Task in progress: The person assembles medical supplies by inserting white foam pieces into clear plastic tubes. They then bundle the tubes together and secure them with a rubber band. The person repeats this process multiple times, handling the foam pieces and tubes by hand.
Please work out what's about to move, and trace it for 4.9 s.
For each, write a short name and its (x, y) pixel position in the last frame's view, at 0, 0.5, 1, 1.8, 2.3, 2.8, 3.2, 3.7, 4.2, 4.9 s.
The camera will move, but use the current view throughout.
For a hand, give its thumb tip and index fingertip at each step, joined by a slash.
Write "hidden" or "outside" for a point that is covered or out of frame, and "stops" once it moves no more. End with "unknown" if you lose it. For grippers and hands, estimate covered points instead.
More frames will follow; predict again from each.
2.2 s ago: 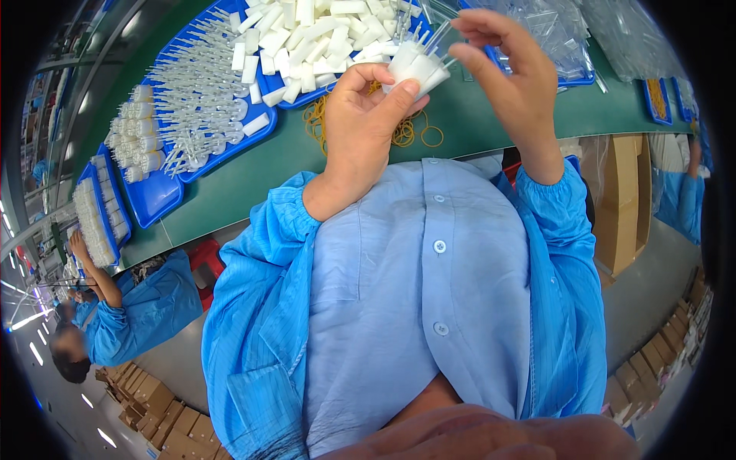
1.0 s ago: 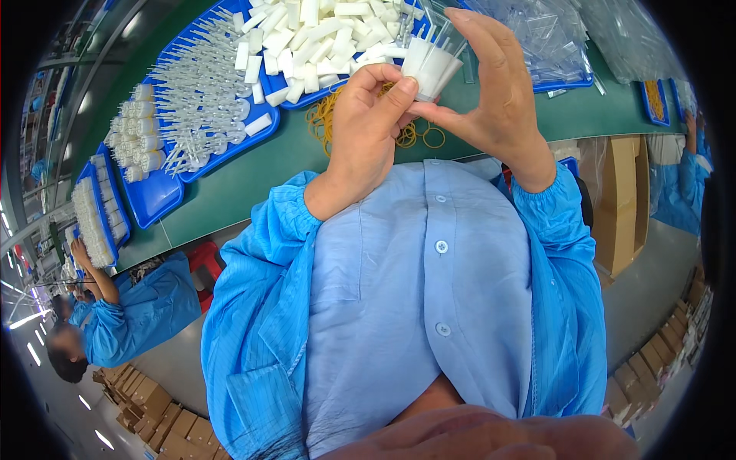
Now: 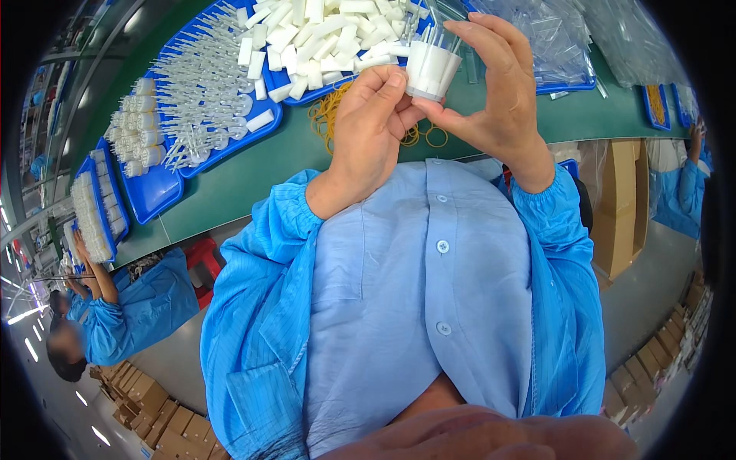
bundle of white foam-covered sticks: (430, 69) (426, 68) (432, 76) (442, 75) (454, 84) (450, 86) (449, 86) (451, 83) (442, 80) (435, 84)
clear plastic tube: hidden hidden hidden (523, 73) (522, 95) (529, 105) (523, 92) (494, 89) (487, 91) (478, 96)
left hand: (392, 73)/(423, 70) (422, 87)/(408, 72) (416, 91)/(406, 65) (434, 90)/(424, 60) (447, 104)/(433, 63) (439, 107)/(427, 67) (439, 109)/(428, 70) (442, 112)/(434, 74) (446, 107)/(446, 80) (448, 108)/(447, 92)
right hand: (429, 81)/(452, 26) (423, 107)/(449, 42) (563, 91)/(564, 84) (530, 92)/(534, 74) (542, 101)/(524, 78) (556, 97)/(536, 84) (547, 95)/(532, 77) (525, 92)/(507, 75) (508, 96)/(495, 74) (501, 99)/(487, 82)

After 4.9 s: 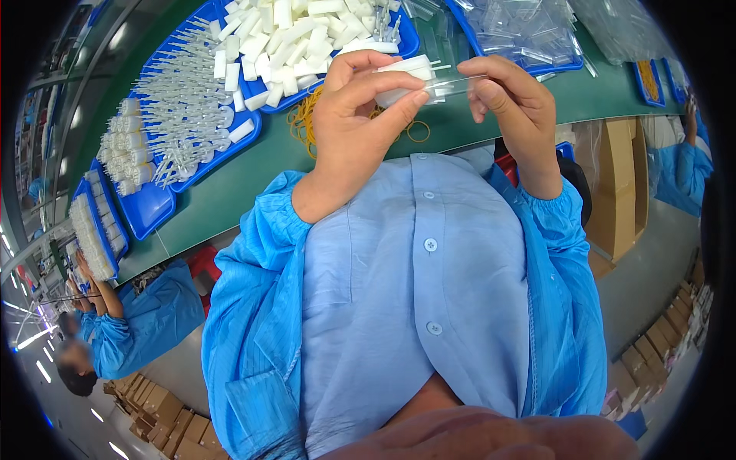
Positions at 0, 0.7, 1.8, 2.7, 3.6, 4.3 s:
bundle of white foam-covered sticks: (406, 78) (410, 85) (412, 77) (402, 68) (379, 63) (402, 60)
clear plastic tube: (453, 86) (436, 65) (416, 69) (408, 67) hidden hidden
left hand: (422, 102)/(420, 85) (415, 98)/(393, 67) (385, 78)/(395, 72) (377, 74)/(388, 64) (375, 78)/(361, 63) (394, 73)/(387, 50)
right hand: (478, 87)/(461, 71) (459, 62)/(439, 44) (411, 99)/(421, 53) (410, 91)/(418, 40) (445, 69)/(459, 31) (533, 8)/outside

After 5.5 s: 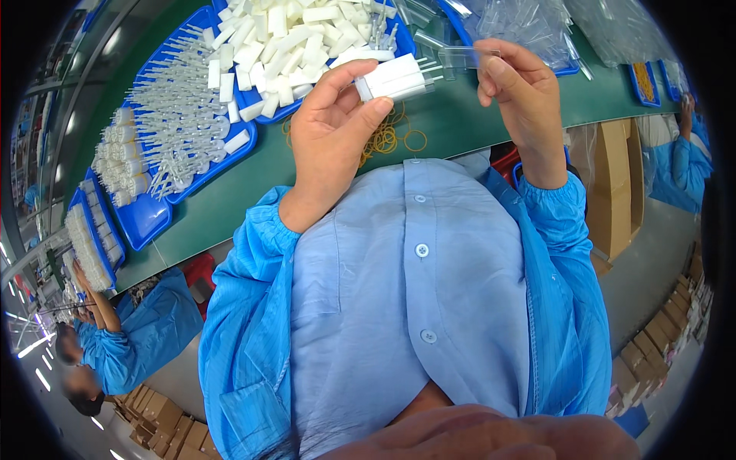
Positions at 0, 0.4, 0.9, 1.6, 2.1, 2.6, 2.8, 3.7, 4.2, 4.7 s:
clear plastic tube: (465, 58) (453, 67) (449, 70) (438, 85) (437, 80) (438, 75) (436, 79) (434, 76) (429, 78) (422, 73)
left hand: (387, 104)/(377, 63) (387, 107)/(374, 68) (394, 109)/(385, 72) (398, 101)/(393, 86) (401, 105)/(396, 85) (386, 92)/(379, 77) (380, 91)/(377, 79) (396, 99)/(384, 80) (397, 97)/(394, 85) (394, 99)/(377, 87)
right hand: (496, 62)/(475, 43) (485, 68)/(464, 51) (476, 71)/(455, 57) (461, 86)/(443, 64) (465, 72)/(443, 55) (464, 82)/(447, 59) (462, 80)/(446, 60) (464, 74)/(446, 59) (458, 76)/(439, 56) (448, 71)/(429, 53)

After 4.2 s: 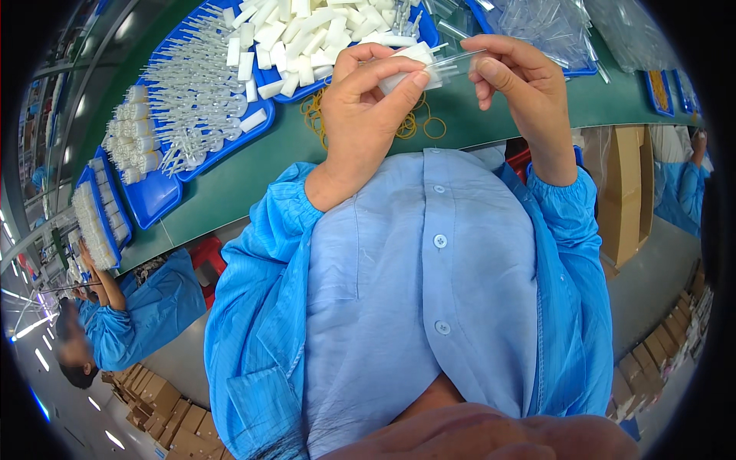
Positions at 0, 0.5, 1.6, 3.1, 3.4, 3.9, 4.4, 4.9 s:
clear plastic tube: (454, 64) (447, 59) (425, 56) hidden hidden hidden hidden hidden
clear plastic tube: hidden hidden hidden hidden hidden (489, 19) (482, 46) (471, 58)
left hand: (421, 81)/(419, 69) (418, 83)/(402, 70) (396, 74)/(396, 66) (411, 76)/(390, 50) (414, 75)/(393, 53) (403, 71)/(389, 49) (408, 83)/(393, 52) (414, 90)/(399, 58)
right hand: (482, 64)/(464, 44) (473, 59)/(454, 41) (416, 96)/(435, 18) (542, 37)/(530, 14) (524, 29)/(509, 8) (498, 19)/(497, 1) (507, 51)/(496, 27) (496, 59)/(485, 39)

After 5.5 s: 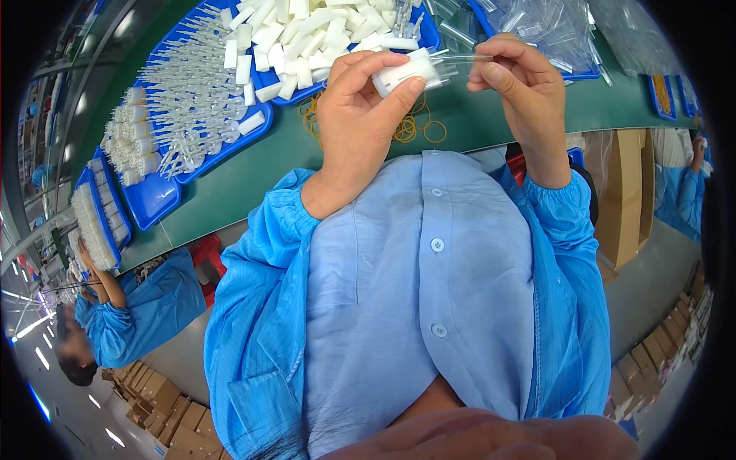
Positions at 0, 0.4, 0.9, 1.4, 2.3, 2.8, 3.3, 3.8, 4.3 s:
bundle of white foam-covered sticks: (407, 74) (407, 75) (407, 77) (416, 77) (431, 83) (424, 84) (420, 78) (419, 77) (415, 71)
clear plastic tube: (462, 66) (452, 72) (453, 68) (450, 63) (455, 52) (434, 44) (431, 44) (426, 68) (425, 68)
left hand: (419, 86)/(408, 60) (422, 89)/(419, 72) (424, 89)/(415, 71) (421, 85)/(401, 71) (430, 94)/(413, 82) (425, 86)/(411, 84) (407, 91)/(398, 79) (392, 87)/(397, 76) (394, 82)/(391, 71)
right hand: (489, 68)/(478, 47) (481, 70)/(472, 53) (481, 64)/(473, 43) (487, 59)/(482, 41) (486, 46)/(483, 29) (421, 113)/(444, 14) (424, 102)/(444, 11) (426, 96)/(435, 36) (417, 78)/(434, 40)

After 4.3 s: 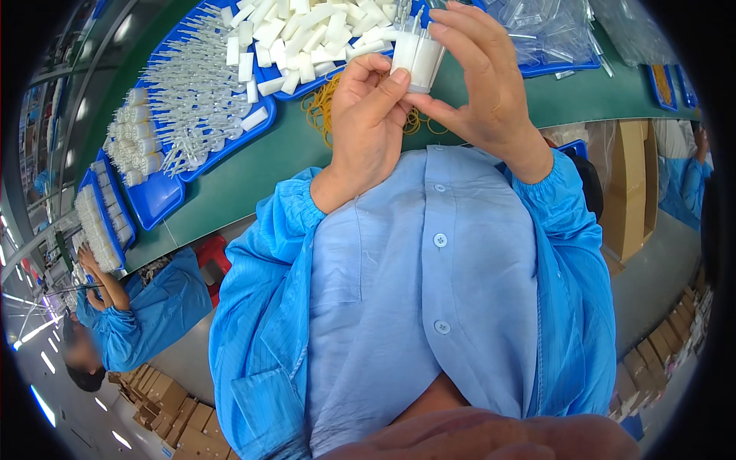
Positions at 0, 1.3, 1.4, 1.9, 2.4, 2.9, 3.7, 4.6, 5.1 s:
clear plastic tube: hidden hidden (538, 25) (487, 55) (483, 47) (484, 46) (473, 52) (459, 61) (454, 64)
left hand: (395, 73)/(392, 62) (421, 70)/(407, 45) (426, 72)/(410, 44) (420, 81)/(403, 49) (421, 85)/(402, 51) (421, 89)/(406, 50) (423, 90)/(412, 48) (422, 79)/(410, 50) (418, 75)/(413, 60)
right hand: (417, 69)/(432, 30) (567, 39)/(567, 22) (546, 38)/(546, 20) (513, 56)/(491, 36) (511, 52)/(494, 30) (516, 41)/(497, 21) (502, 47)/(485, 34) (489, 53)/(473, 45) (481, 59)/(465, 46)

